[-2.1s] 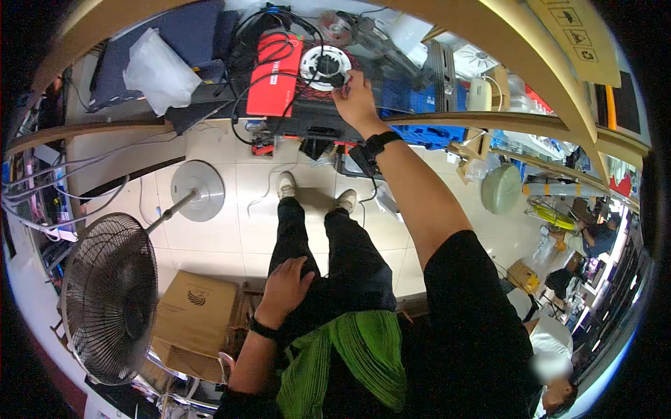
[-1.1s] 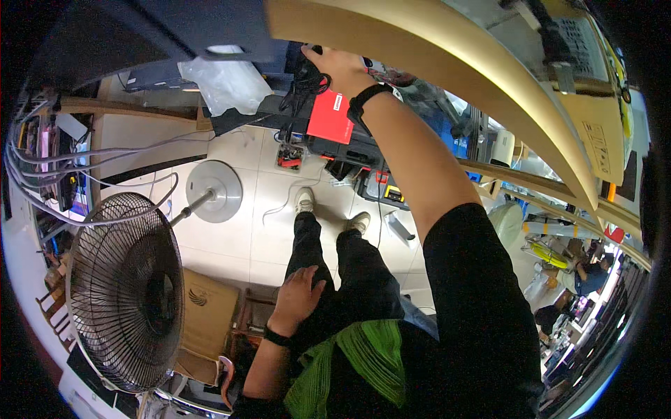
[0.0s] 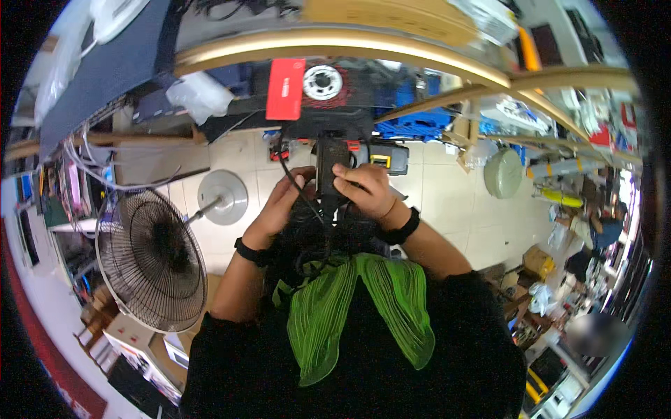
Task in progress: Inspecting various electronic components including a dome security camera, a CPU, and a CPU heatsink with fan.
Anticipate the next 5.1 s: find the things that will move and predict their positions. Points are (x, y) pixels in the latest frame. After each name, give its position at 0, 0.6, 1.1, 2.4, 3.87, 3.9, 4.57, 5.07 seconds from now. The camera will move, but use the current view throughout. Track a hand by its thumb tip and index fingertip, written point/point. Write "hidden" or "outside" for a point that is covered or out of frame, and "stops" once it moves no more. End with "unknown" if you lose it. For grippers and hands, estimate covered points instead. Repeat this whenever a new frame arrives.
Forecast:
black power adapter with thin cable: (331, 168) (453, 181) (453, 142) (525, 255) (521, 202) (519, 200) (333, 126) (477, 219)
thick black power cord with plug: (299, 189) (411, 225) (479, 285) (530, 287) (536, 300) (536, 298) (537, 282) (473, 224)
left hand: (304, 180)/(313, 169) (426, 196)/(437, 179) (435, 182)/(447, 131) (461, 183)/(461, 177) (523, 222)/(518, 194) (523, 223)/(516, 186) (386, 139)/(382, 92) (496, 243)/(503, 173)
right hand: (338, 186)/(337, 184) (440, 222)/(457, 214) (495, 278)/(487, 265) (519, 265)/(512, 245) (530, 273)/(522, 263) (530, 273)/(522, 262) (538, 259)/(529, 254) (470, 218)/(447, 216)

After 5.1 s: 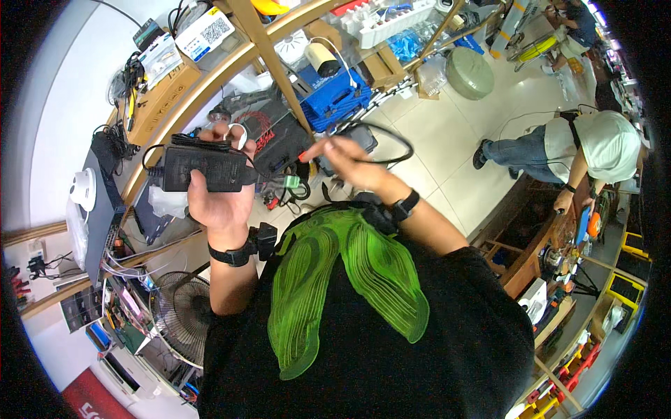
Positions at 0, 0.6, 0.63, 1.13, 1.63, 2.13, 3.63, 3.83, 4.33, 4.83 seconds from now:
black power adapter with thin cable: (204, 169) (218, 133) (221, 133) (305, 145) (353, 184) (218, 89) (276, 109) (274, 118) (261, 103) (348, 160)
thick black power cord with plug: (369, 145) (322, 199) (327, 193) (353, 192) (367, 117) (341, 126) (340, 107) (364, 135) (337, 137) (345, 115)
left hand: (189, 176)/(207, 128) (187, 134)/(239, 116) (198, 131)/(241, 121) (311, 160)/(293, 131) (348, 211)/(343, 157) (221, 95)/(224, 92) (261, 109)/(275, 100) (258, 119)/(275, 109) (257, 108)/(259, 109) (340, 172)/(342, 143)
right hand: (326, 147)/(315, 161) (331, 194)/(325, 182) (336, 186)/(332, 174) (374, 144)/(368, 133) (346, 126)/(348, 115) (326, 156)/(333, 164) (354, 127)/(350, 139) (372, 111)/(362, 125) (367, 150)/(360, 151) (372, 115)/(370, 105)

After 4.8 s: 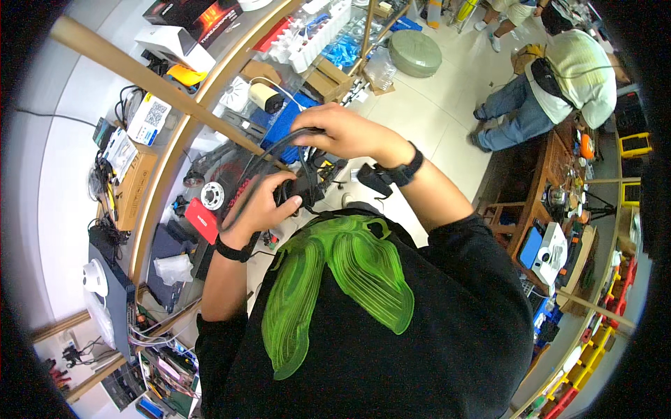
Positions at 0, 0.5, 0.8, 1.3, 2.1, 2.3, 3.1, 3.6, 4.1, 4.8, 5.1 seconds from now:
black power adapter with thin cable: (301, 190) (258, 154) (232, 152) (224, 151) (227, 142) (228, 146) (229, 173) (300, 190) (266, 179) (248, 188) (245, 198)
thick black power cord with plug: (275, 155) (303, 104) (290, 120) (294, 128) (257, 183) (261, 185) (329, 151) (266, 118) (258, 114) (246, 136) (245, 128)
left hand: (297, 203)/(291, 176) (265, 168)/(253, 147) (210, 153)/(243, 146) (220, 150)/(222, 147) (207, 150)/(232, 129) (203, 153)/(233, 128) (199, 167)/(239, 159) (298, 216)/(276, 180) (286, 190)/(246, 175) (265, 189)/(233, 177) (243, 189)/(232, 181)
right hand: (297, 145)/(293, 136) (307, 133)/(303, 151) (302, 142)/(303, 156) (312, 151)/(316, 164) (278, 191)/(277, 196) (281, 191)/(286, 194) (330, 163)/(329, 177) (293, 130)/(303, 145) (285, 151)/(292, 166) (275, 169)/(283, 186) (267, 156)/(263, 174)

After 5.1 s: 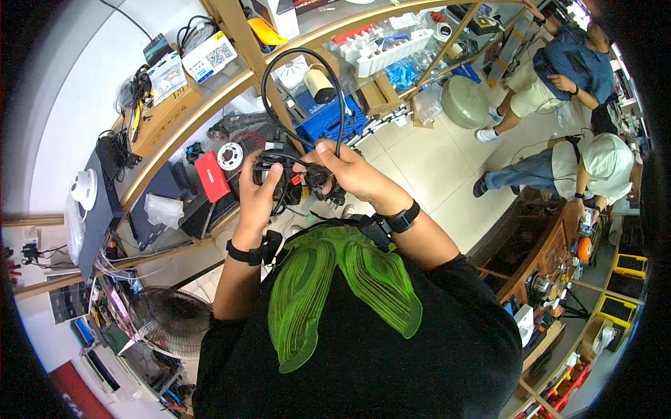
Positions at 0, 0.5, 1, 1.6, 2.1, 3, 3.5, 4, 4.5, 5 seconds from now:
black power adapter with thin cable: (275, 173) (267, 179) (282, 195) (254, 200) (126, 209) (119, 122) (114, 132) stops
thick black power cord with plug: (307, 108) (314, 145) (303, 139) (268, 166) (267, 139) (310, 131) (337, 102) (388, 82) (349, 129) (393, 110)
left hand: (279, 164)/(268, 152) (267, 166)/(257, 156) (261, 197)/(278, 199) (238, 193)/(245, 186) (107, 212)/(118, 191) (123, 110)/(106, 114) (88, 157)/(84, 163) (331, 175)/(326, 145) (254, 145)/(276, 146) (234, 207)/(220, 197)
right hand: (318, 144)/(304, 158) (311, 158)/(308, 165) (296, 181)/(315, 178) (268, 198)/(276, 192) (264, 175)/(273, 171) (299, 158)/(307, 167) (330, 122)/(319, 147) (354, 102)/(345, 118) (348, 159)/(360, 136) (415, 127)/(415, 122)

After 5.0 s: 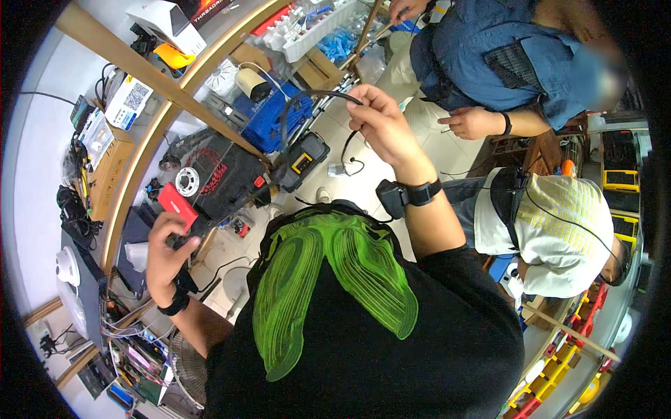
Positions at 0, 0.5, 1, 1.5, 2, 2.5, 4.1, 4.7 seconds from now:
thick black power cord with plug: (320, 94) (302, 84) (294, 18) (285, 5) (366, 81) (405, 114) (198, 207) (229, 121)
left hand: (196, 241)/(180, 237) (242, 188)/(240, 183) (287, 162)/(291, 147) (317, 160)/(314, 135) (320, 163)/(325, 137) (264, 150)/(253, 161) (168, 215)/(158, 220) (190, 181)/(191, 190)
right hand: (349, 105)/(348, 100) (328, 94)/(319, 67) outside outside (127, 19)/outside unknown

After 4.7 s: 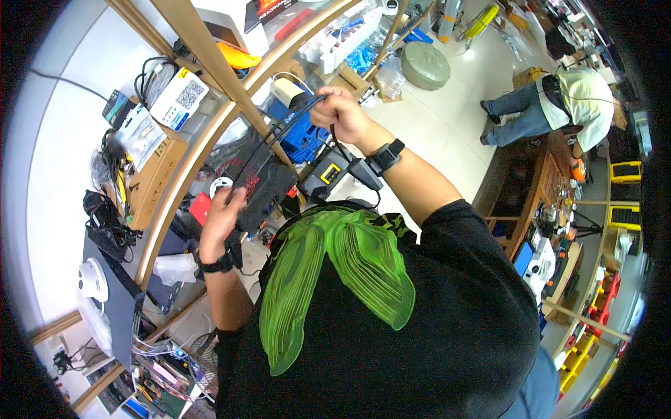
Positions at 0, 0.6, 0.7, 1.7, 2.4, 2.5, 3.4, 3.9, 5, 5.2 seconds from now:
thick black power cord with plug: (285, 128) (297, 131) (294, 136) (306, 165) (204, 197) (147, 189) (87, 159) stops
flat red box with white label: (200, 208) (200, 208) (200, 208) (200, 208) (200, 208) (200, 208) (200, 208) (200, 208) (275, 229) (282, 210)
left hand: (241, 189)/(241, 198) (302, 180)/(279, 130) (303, 185)/(264, 126) (301, 182)/(290, 179) (201, 243)/(181, 245) (131, 234)/(121, 236) (40, 214)/(38, 213) (226, 230)/(240, 228) (259, 265)/(255, 250) (250, 249)/(248, 231)
right hand: (318, 105)/(328, 105) (316, 90)/(311, 85) (310, 103)/(302, 97) (308, 168)/(291, 161) (225, 193)/(198, 168) (214, 174)/(183, 141) (306, 185)/(297, 169) (315, 207)/(305, 196) (293, 198)/(283, 185) (321, 188)/(313, 174)

